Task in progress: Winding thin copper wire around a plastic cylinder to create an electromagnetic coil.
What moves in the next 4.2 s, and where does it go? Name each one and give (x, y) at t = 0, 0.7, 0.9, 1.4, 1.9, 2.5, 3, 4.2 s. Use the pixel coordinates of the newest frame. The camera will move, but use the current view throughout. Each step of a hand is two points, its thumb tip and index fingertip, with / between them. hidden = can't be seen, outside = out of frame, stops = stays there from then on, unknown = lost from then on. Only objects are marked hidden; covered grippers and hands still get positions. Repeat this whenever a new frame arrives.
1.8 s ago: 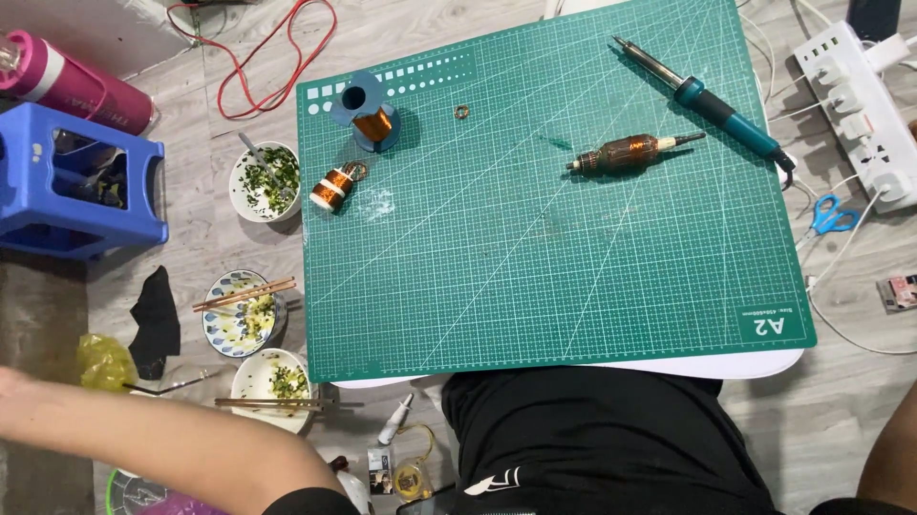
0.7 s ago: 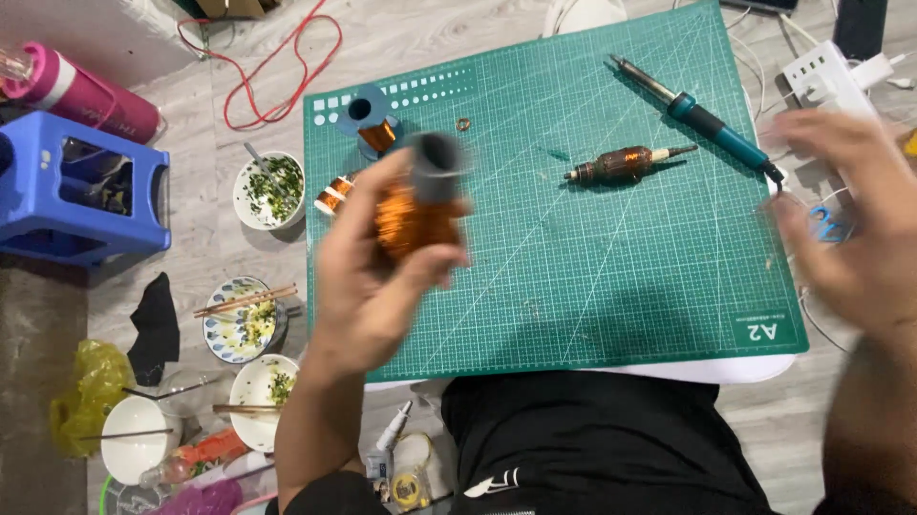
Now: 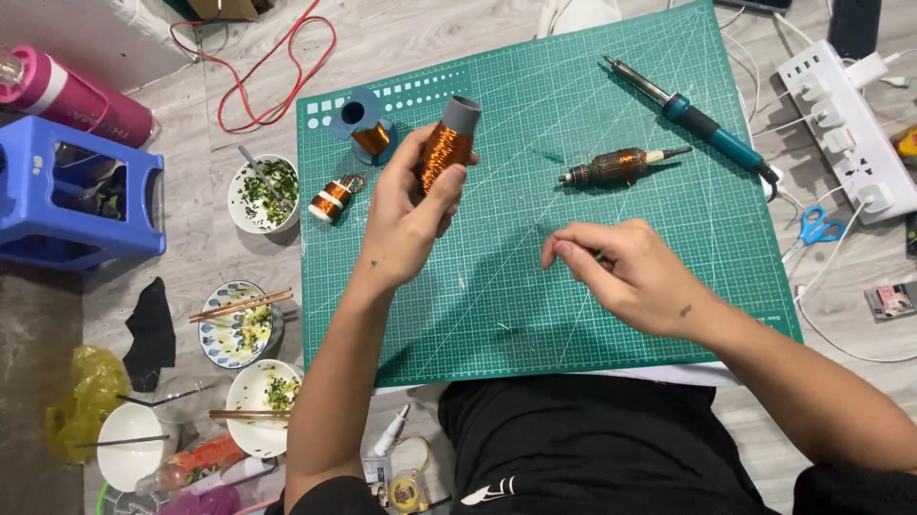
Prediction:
grey plastic tube wound with copper wire: (446, 152) (557, 241) (555, 227) (478, 177) (479, 183) (488, 191) (480, 193) (510, 181)
left hand: (458, 168)/(464, 134) (532, 247)/(560, 220) (532, 241)/(564, 209) (524, 182)/(525, 170) (517, 187)/(521, 183) (523, 193)/(529, 190) (520, 197)/(527, 189) (537, 194)/(539, 174)
right hand: (563, 244)/(538, 260) (594, 199)/(580, 196) (594, 159)/(575, 166) (548, 177)/(539, 177) (554, 174)/(553, 176) (545, 178)/(537, 179) (552, 179)/(543, 179) (552, 192)/(549, 190)

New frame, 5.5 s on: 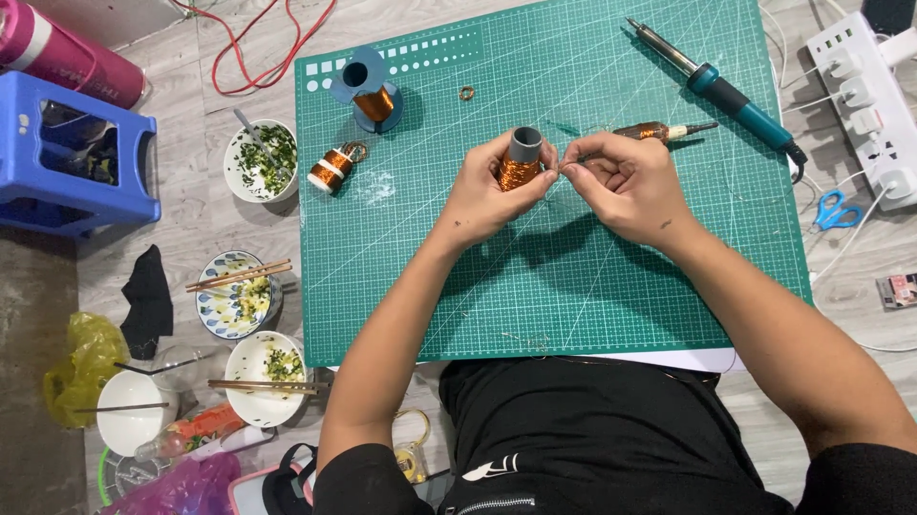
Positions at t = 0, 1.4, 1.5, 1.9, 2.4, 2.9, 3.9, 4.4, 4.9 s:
grey plastic tube wound with copper wire: (520, 164) (520, 175) (517, 172) (516, 171) (517, 169) (515, 166) (454, 138) (529, 177) (506, 151)
left hand: (555, 181)/(550, 165) (553, 189)/(553, 178) (550, 187)/(551, 174) (549, 185)/(549, 176) (549, 180)/(549, 169) (550, 177)/(547, 166) (502, 144)/(487, 132) (556, 189)/(556, 179) (534, 166)/(539, 153)
right hand: (572, 166)/(563, 164) (569, 182)/(565, 182) (566, 180)/(562, 181) (567, 178)/(565, 175) (573, 164)/(563, 159) (566, 180)/(562, 180) (579, 179)/(578, 168) (570, 182)/(567, 169) (557, 187)/(567, 162)

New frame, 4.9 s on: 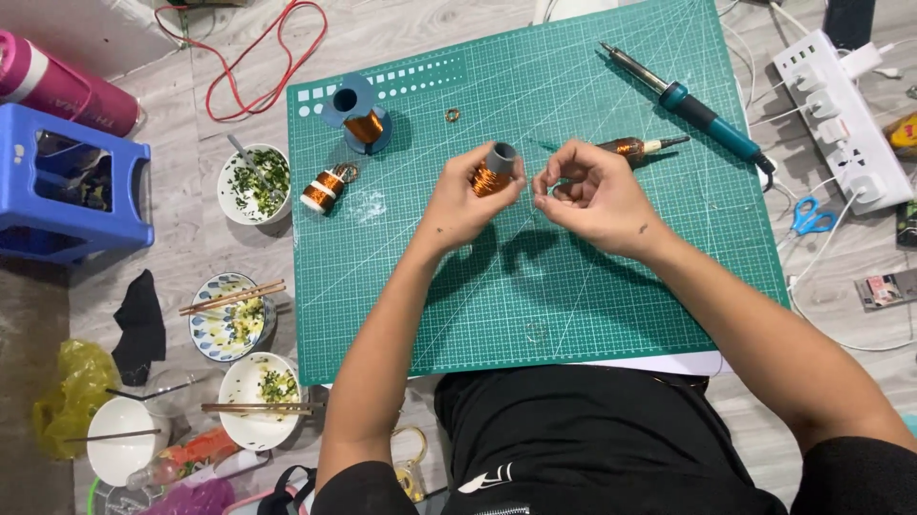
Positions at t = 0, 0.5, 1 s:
grey plastic tube wound with copper wire: (491, 173) (475, 163) (517, 182)
left hand: (518, 187)/(523, 175) (500, 182)/(498, 145) (519, 203)/(514, 167)
right hand: (540, 206)/(549, 183) (534, 195)/(524, 191) (550, 200)/(544, 199)

